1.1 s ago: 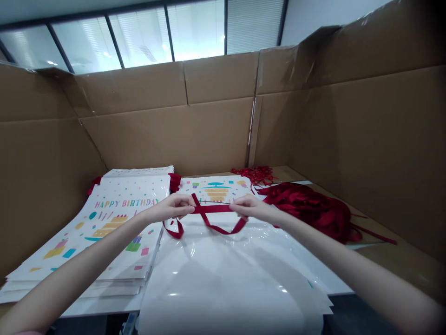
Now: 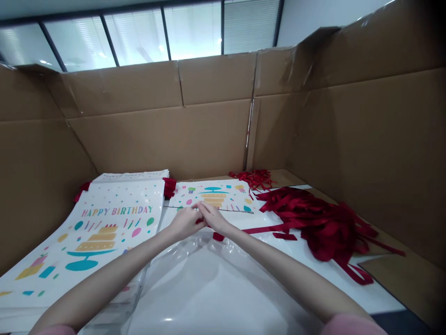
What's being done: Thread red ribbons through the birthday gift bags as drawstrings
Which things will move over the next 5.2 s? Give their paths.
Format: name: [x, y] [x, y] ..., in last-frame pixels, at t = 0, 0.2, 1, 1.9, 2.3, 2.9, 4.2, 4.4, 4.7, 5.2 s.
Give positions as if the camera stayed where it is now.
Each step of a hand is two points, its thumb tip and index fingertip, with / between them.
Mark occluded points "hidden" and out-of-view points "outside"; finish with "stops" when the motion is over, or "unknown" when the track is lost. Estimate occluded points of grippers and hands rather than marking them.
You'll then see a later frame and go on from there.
red ribbon: [254, 230] [248, 230] [255, 227] [246, 230] [247, 230] [246, 229] [248, 232] [248, 231] [251, 230] [245, 229]
thin metal threading rod: [220, 209] [220, 209] [215, 190] [131, 246] [130, 247] [130, 248] [132, 226] [141, 223] [146, 220] [144, 207]
left hand: [206, 220]/[201, 226] [199, 216]/[197, 221] [190, 193]/[189, 196] [126, 255]/[126, 256] [123, 255]/[122, 257] [125, 255]/[123, 257] [192, 216]/[191, 221] [191, 213]/[190, 218] [197, 215]/[196, 218] [196, 210]/[196, 213]
right hand: [198, 203]/[193, 210] [197, 204]/[196, 217] [198, 215]/[194, 220] [197, 216]/[196, 217] [197, 214]/[198, 217] [198, 214]/[198, 216] [195, 220]/[197, 223] [195, 219]/[201, 222] [195, 219]/[199, 221] [195, 219]/[200, 218]

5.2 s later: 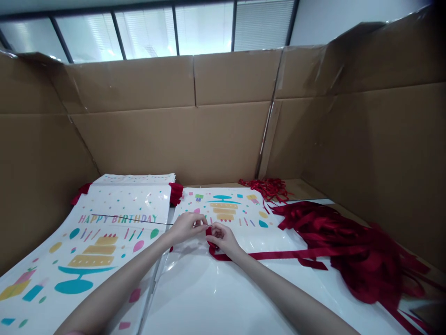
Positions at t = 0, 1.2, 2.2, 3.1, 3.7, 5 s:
red ribbon: [268, 255] [193, 224] [108, 248] [123, 255] [130, 259] [113, 238]
thin metal threading rod: [150, 221] [53, 219] [50, 210] [108, 205] [121, 213] [122, 221]
left hand: [208, 225]/[207, 228] [111, 177]/[118, 180] [139, 214]/[133, 219] [157, 230]/[152, 234] [168, 241]/[162, 244] [170, 242]/[167, 245]
right hand: [206, 236]/[211, 234] [210, 204]/[214, 216] [166, 232]/[169, 238] [173, 242]/[173, 243] [177, 235]/[175, 234] [177, 241]/[174, 241]

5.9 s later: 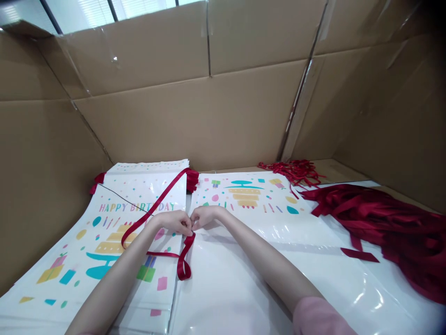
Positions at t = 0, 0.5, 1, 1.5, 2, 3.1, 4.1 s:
thin metal threading rod: [139, 208] [148, 203] [152, 203] [150, 203] [144, 208] stops
left hand: [191, 235]/[187, 237] [199, 230]/[186, 234] [197, 237]/[187, 233] [193, 237]/[188, 233] [192, 234]/[187, 229] stops

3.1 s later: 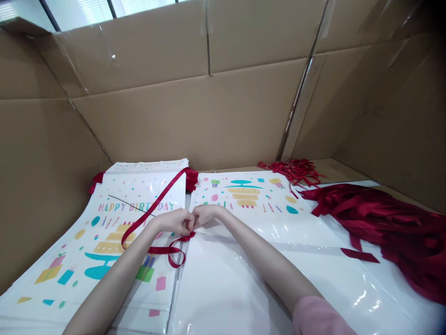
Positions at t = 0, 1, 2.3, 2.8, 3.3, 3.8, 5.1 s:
red ribbon: [130, 232] [130, 231] [130, 231] [130, 231] [131, 230] [131, 234] [145, 241]
thin metal threading rod: [145, 212] [145, 209] [134, 213] [136, 215] [144, 219] [142, 224] [172, 222]
left hand: [188, 234]/[189, 233] [189, 235]/[191, 235] [191, 232]/[189, 229] [191, 237]/[189, 232] [190, 236]/[190, 231] [183, 236]/[185, 234] [173, 225]/[173, 225]

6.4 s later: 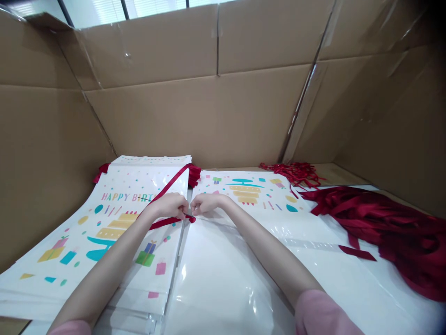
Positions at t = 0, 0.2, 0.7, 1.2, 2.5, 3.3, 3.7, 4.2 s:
red ribbon: [153, 203] [149, 207] [149, 217] [167, 188] [168, 188] [173, 191] stops
left hand: [182, 217]/[182, 217] [188, 219]/[187, 218] [171, 208]/[171, 209] [176, 211]/[176, 212] [180, 225]/[184, 216] [200, 235]/[196, 226] [208, 238]/[196, 235] [219, 241]/[213, 230]

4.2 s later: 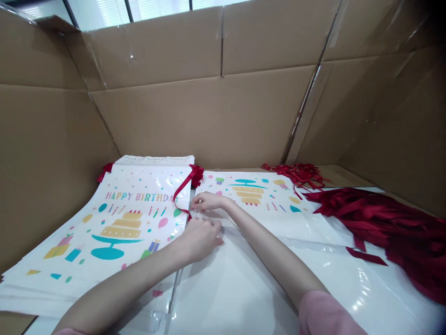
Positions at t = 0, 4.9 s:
red ribbon: [177, 194] [182, 208]
white birthday gift bag: [260, 279] [277, 326]
left hand: [223, 241]/[217, 230] [243, 253]/[237, 229]
right hand: [196, 208]/[193, 212] outside

